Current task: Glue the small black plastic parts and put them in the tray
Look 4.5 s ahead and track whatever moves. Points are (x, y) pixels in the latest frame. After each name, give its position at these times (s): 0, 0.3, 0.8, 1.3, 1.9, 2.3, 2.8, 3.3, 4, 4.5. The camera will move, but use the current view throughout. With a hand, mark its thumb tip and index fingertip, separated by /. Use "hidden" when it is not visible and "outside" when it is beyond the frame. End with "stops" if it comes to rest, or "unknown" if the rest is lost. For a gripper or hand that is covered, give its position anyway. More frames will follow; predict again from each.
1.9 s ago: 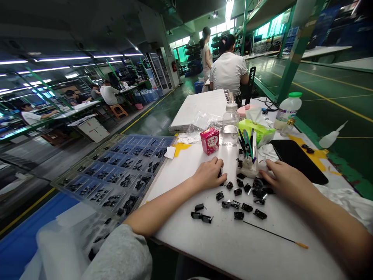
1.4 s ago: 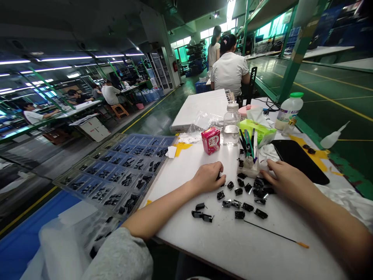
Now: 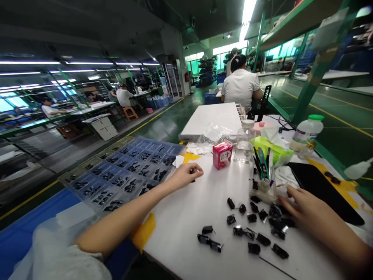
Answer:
small black plastic part: (193, 171) (173, 142) hidden hidden hidden hidden hidden hidden hidden hidden
small black plastic part: (231, 203) (231, 203) (231, 203) (231, 203) (231, 203) (231, 204) (177, 148) hidden hidden hidden
left hand: (202, 172)/(200, 171) (179, 142)/(178, 140) (178, 142)/(176, 141) (179, 143)/(178, 141) (223, 201)/(232, 197) (229, 209)/(236, 204) (183, 151)/(183, 148) (173, 150)/(171, 147) (227, 211)/(235, 208) (246, 211)/(252, 207)
right hand: (276, 197)/(285, 200) (276, 198)/(280, 197) (279, 199)/(281, 196) (275, 197)/(281, 200) (276, 198)/(286, 202) (276, 196)/(289, 201) (275, 197)/(286, 201) (275, 197)/(285, 201) (279, 194)/(288, 199) (276, 193)/(283, 192)

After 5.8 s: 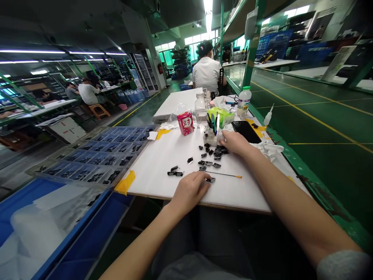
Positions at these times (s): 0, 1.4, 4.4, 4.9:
small black plastic part: (210, 180) (215, 164) (215, 174) (215, 174)
small black plastic part: (174, 169) (174, 169) (174, 173) (195, 145)
left hand: (207, 185)/(210, 180) (211, 166)/(215, 163) (173, 174)/(177, 172) (193, 145)/(194, 145)

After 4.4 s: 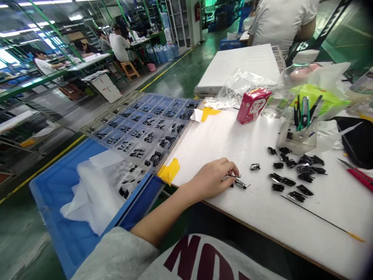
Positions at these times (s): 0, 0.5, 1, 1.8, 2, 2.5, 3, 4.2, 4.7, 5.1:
small black plastic part: (231, 174) (291, 151) (271, 144) (280, 152) (283, 157) stops
white squeeze glue bottle: (328, 135) (328, 135) (324, 128) outside outside (362, 137) (362, 136) (364, 135) outside (372, 137)
left hand: (234, 178)/(239, 177) (294, 154)/(292, 153) (281, 150)/(278, 147) (287, 160)/(285, 153) (288, 164)/(289, 157) (286, 165)/(289, 159) (285, 166)/(291, 159) stops

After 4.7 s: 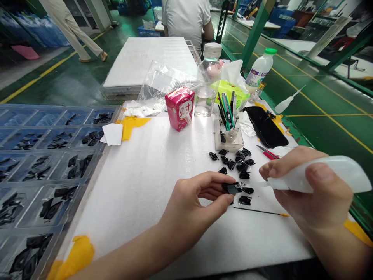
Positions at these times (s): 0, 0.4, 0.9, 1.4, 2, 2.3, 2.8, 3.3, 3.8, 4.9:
small black plastic part: (232, 188) (231, 188) (231, 188) (219, 172) (216, 160) (210, 161) (196, 150) (199, 152) (200, 152) (193, 146)
white squeeze glue bottle: (322, 175) (318, 176) (321, 175) (328, 126) (248, 132) stops
thin metal pin: hidden hidden hidden hidden hidden (235, 128) (236, 152) (212, 174) (213, 172) hidden
left hand: (235, 199)/(238, 186) (234, 197)/(237, 185) (234, 197)/(236, 185) (224, 180)/(222, 167) (224, 163)/(220, 153) (214, 166)/(214, 157) (201, 156)/(203, 149) (204, 158)/(204, 149) (204, 158)/(205, 149) (198, 153)/(198, 142)
right hand: (308, 170)/(277, 176) (303, 169)/(274, 174) (304, 169)/(275, 176) (299, 123)/(289, 111) (256, 131)/(266, 119) (235, 130)/(234, 125) (245, 139)/(259, 145) (218, 155)/(226, 160) (221, 152)/(230, 157) (210, 191)/(199, 187)

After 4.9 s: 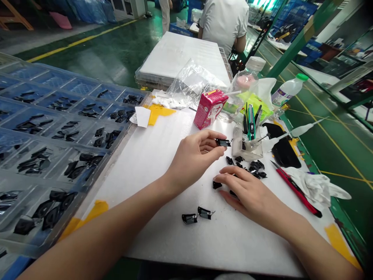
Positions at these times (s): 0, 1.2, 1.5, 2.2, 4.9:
small black plastic part: (223, 143) (245, 166) (247, 170) (254, 174) (244, 170)
left hand: (228, 150)/(227, 141) (239, 171)/(250, 161) (238, 175)/(252, 168) (242, 176)/(260, 168) unknown
right hand: (224, 189)/(214, 183) (264, 179)/(258, 178) (266, 178)/(258, 177) (267, 181)/(261, 176) (252, 181)/(249, 181)

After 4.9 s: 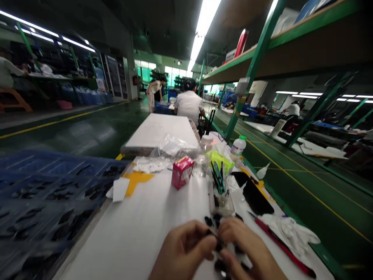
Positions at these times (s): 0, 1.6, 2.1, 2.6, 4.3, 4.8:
small black plastic part: (216, 239) hidden hidden (213, 240) (211, 229) (215, 236)
right hand: (224, 253)/(223, 253) (222, 259)/(213, 245) unknown

